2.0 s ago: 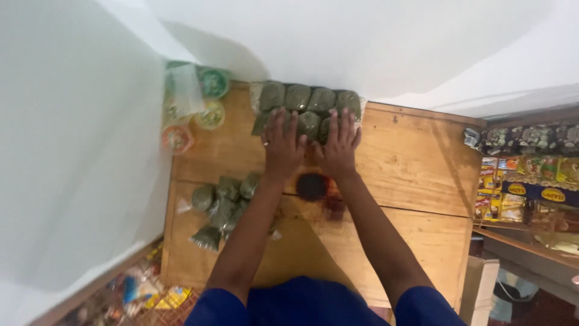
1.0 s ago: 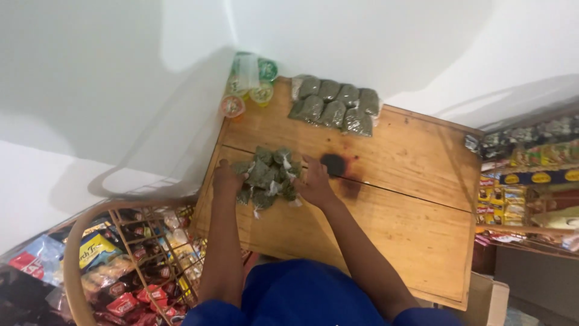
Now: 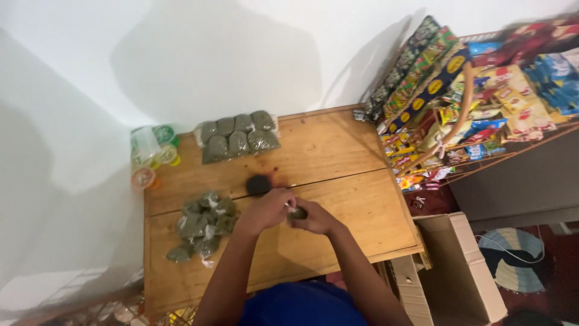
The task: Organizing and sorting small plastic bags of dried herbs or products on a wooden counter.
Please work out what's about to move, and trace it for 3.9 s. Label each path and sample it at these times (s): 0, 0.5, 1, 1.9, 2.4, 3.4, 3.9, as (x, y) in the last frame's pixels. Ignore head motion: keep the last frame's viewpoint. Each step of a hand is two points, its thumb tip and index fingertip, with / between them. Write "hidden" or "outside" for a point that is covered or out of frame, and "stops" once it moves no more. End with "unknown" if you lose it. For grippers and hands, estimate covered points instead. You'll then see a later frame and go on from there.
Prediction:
small knotted bag of green beans: (298, 213) (297, 200) (288, 189) (236, 160) (218, 128) (215, 123) (215, 123)
small knotted bag of green beans: (211, 201) (211, 201) (211, 201) hidden hidden (207, 193) (214, 181)
left hand: (289, 209)/(291, 206) (301, 183)/(300, 184) (284, 172)/(283, 172) (222, 162)/(220, 156) (202, 126)/(188, 117) (206, 197)/(198, 186) (211, 180)/(203, 174)
right hand: (292, 223)/(288, 207) (295, 195)/(293, 199) (284, 179)/(287, 161) (228, 153)/(228, 152) (212, 116)/(216, 108) (207, 196)/(199, 183) (218, 184)/(215, 172)

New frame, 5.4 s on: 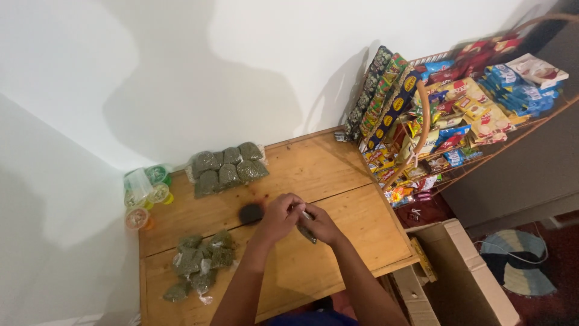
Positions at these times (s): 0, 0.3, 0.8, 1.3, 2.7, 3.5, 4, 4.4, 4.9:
small knotted bag of green beans: (307, 228) (307, 223) (283, 205) (253, 199) (227, 154) stops
small knotted bag of green beans: (222, 241) (222, 241) (222, 241) (222, 241) (222, 241) (214, 254) (238, 238) (272, 229) (296, 212)
left hand: (302, 206)/(300, 205) (291, 199)/(291, 201) (270, 205)/(275, 204) (234, 196)/(233, 191) (198, 194)/(194, 188) (215, 260)/(203, 251) (225, 236)/(219, 236) (266, 217)/(265, 217) (285, 199)/(288, 198)
right hand: (298, 217)/(294, 212) (310, 218)/(302, 211) (280, 196)/(279, 194) (242, 187)/(237, 180) (220, 190)/(216, 181) (218, 259)/(216, 242) (243, 248)/(243, 229) (269, 227)/(265, 225) (287, 211)/(291, 199)

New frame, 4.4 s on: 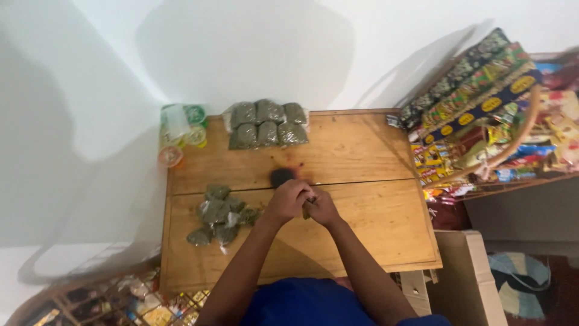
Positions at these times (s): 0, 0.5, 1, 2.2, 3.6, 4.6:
small knotted bag of green beans: (308, 205) (333, 195) (339, 191) (289, 108) stops
small knotted bag of green beans: (250, 217) (250, 217) (250, 217) (250, 217) (241, 226) (311, 187)
left hand: (309, 193)/(308, 193) (328, 178)/(330, 178) (327, 190)/(326, 193) (272, 109)/(268, 93) (232, 237)/(220, 221) (319, 195)/(313, 177)
right hand: (303, 201)/(299, 198) (331, 192)/(336, 181) (345, 181)/(345, 181) (287, 100)/(293, 90) (246, 233)/(236, 217) (322, 179)/(316, 175)

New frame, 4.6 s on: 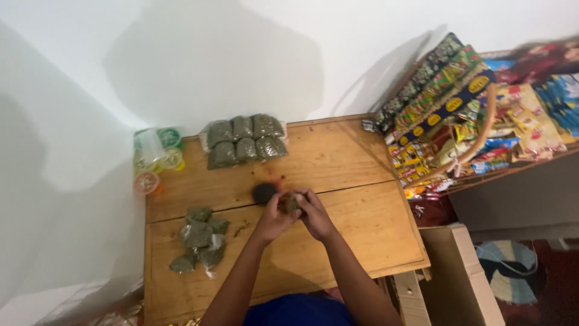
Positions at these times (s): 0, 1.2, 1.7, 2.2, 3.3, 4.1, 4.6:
small knotted bag of green beans: (291, 204) (309, 191) (281, 206) (241, 169) (226, 157) (229, 150) (229, 150)
small knotted bag of green beans: (197, 235) (197, 235) (197, 235) (197, 235) (197, 235) (194, 242) (241, 223)
left hand: (299, 211)/(291, 193) (311, 166)/(308, 169) (270, 191)/(271, 193) (225, 165)/(222, 165) (210, 161)/(205, 155) (196, 252)/(184, 232) (249, 234)/(239, 217)
right hand: (300, 195)/(294, 191) (313, 186)/(310, 182) (279, 195)/(270, 188) (235, 153)/(230, 159) (221, 162)/(220, 145) (215, 240)/(216, 239) (238, 221)/(244, 221)

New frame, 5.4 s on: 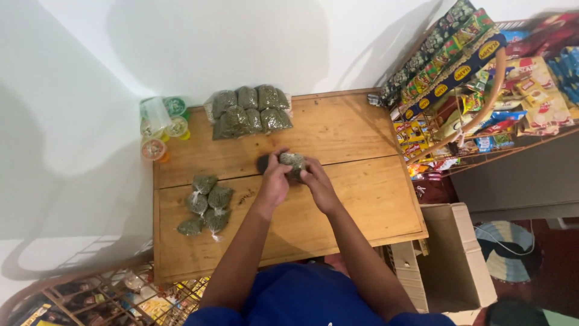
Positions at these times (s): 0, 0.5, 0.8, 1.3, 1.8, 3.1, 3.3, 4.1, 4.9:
small knotted bag of green beans: (292, 164) (279, 164) (265, 152) (256, 120) (259, 120) (252, 117) stops
small knotted bag of green beans: (220, 197) (220, 197) (220, 197) hidden hidden (217, 204) (226, 210) (294, 179) (279, 171)
left hand: (288, 167)/(287, 149) (275, 162)/(276, 153) (262, 145)/(254, 140) (237, 124)/(227, 103) (236, 120)/(231, 101) (206, 223)/(200, 213) (206, 208)/(206, 209) (281, 164)/(282, 170) (272, 163)/(272, 160)
right hand: (303, 172)/(297, 162) (281, 171)/(286, 150) (263, 150)/(264, 135) (249, 107)/(251, 95) (245, 116)/(245, 100) (221, 214)/(207, 201) (217, 217)/(205, 203) (283, 181)/(288, 165) (277, 148)/(279, 153)

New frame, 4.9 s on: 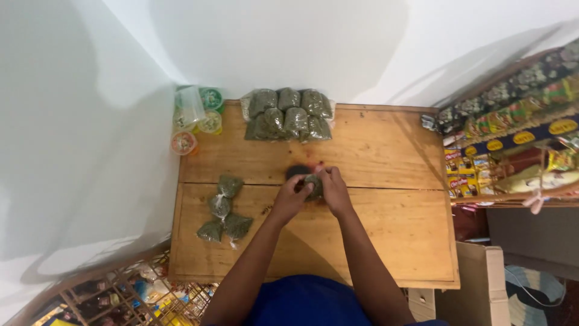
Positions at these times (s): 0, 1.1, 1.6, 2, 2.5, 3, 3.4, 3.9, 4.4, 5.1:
small knotted bag of green beans: (312, 186) (338, 132) (331, 128) (331, 128) (331, 128) (331, 128) (331, 128) (331, 128) (331, 128) hidden
small knotted bag of green beans: (230, 186) (230, 186) (230, 186) (230, 186) (215, 191) (245, 202) (290, 196) (319, 187) (324, 158) (324, 123)
left hand: (312, 185)/(311, 179) (304, 128)/(313, 115) (305, 149)/(304, 132) (260, 206)/(259, 197) (205, 210)/(191, 199) (236, 203)/(234, 199) (273, 185)/(273, 185) (311, 184)/(315, 180) (321, 163)/(316, 153) (315, 130)/(310, 116)
right hand: (320, 169)/(319, 172) (339, 120)/(347, 112) (336, 127)/(347, 125) (272, 201)/(273, 194) (221, 205)/(212, 189) (226, 218)/(221, 191) (278, 203)/(278, 188) (319, 194)/(320, 170) (321, 153)/(327, 144) (321, 116)/(332, 109)

